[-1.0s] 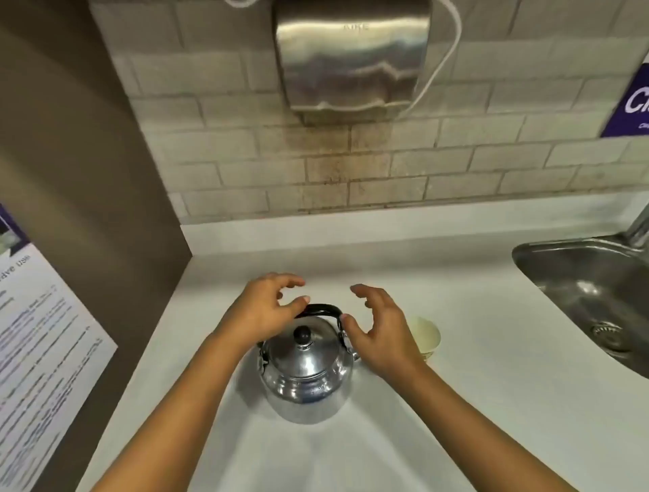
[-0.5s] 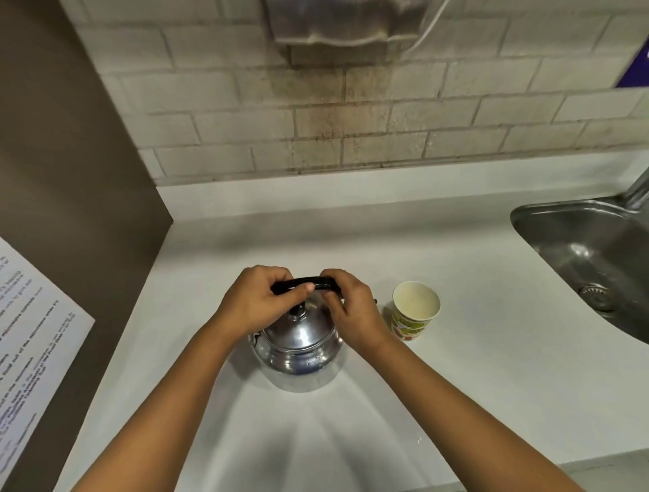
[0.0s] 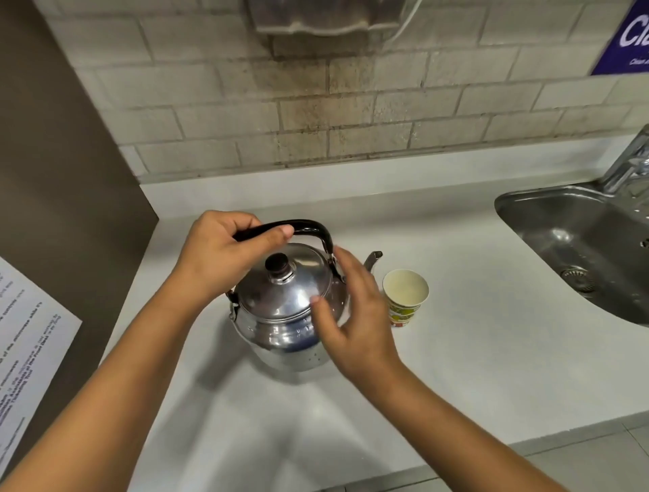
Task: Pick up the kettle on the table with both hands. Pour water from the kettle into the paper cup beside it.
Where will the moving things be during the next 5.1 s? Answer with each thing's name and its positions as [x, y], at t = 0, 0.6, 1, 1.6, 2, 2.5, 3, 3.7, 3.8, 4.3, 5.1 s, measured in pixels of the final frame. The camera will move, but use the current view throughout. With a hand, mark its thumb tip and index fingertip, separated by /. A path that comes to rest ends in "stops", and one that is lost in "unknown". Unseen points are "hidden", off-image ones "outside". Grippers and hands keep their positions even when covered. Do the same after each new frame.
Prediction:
silver metal kettle with black handle: [287, 302] [316, 300] [325, 292] [334, 285] [336, 282] [335, 279] stops
left hand: [289, 226]/[261, 254] [345, 231]/[321, 248] [368, 228]/[337, 244] [395, 224]/[359, 239] [409, 228]/[367, 238] [410, 226]/[367, 232] [414, 223]/[372, 229] [418, 224]/[378, 227] [419, 223]/[379, 227] [420, 224]/[379, 226] [410, 226]/[369, 230]
right hand: [314, 292]/[327, 249] [322, 330]/[360, 286] [326, 327]/[359, 288] [333, 321]/[359, 284] [332, 318]/[361, 283] [332, 315]/[365, 286] [333, 310]/[368, 281] [333, 307]/[365, 278] [334, 306]/[365, 277] [332, 307]/[359, 277] [329, 313]/[361, 286]

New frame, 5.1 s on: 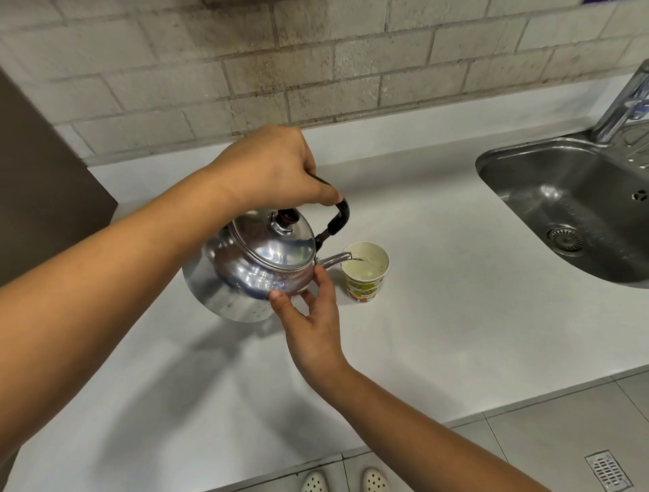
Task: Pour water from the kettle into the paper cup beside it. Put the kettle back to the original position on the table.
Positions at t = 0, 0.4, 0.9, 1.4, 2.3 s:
silver metal kettle with black handle: [257, 260] [258, 265] [241, 277] [229, 294] [238, 309]
left hand: [345, 194]/[304, 202] [318, 191]/[278, 209] [252, 195]/[225, 222] [225, 225]/[208, 251] [237, 244]/[223, 264]
right hand: [268, 296]/[300, 265] [270, 301]/[307, 259] [253, 308]/[291, 254] [245, 321]/[277, 268] [249, 335]/[282, 285]

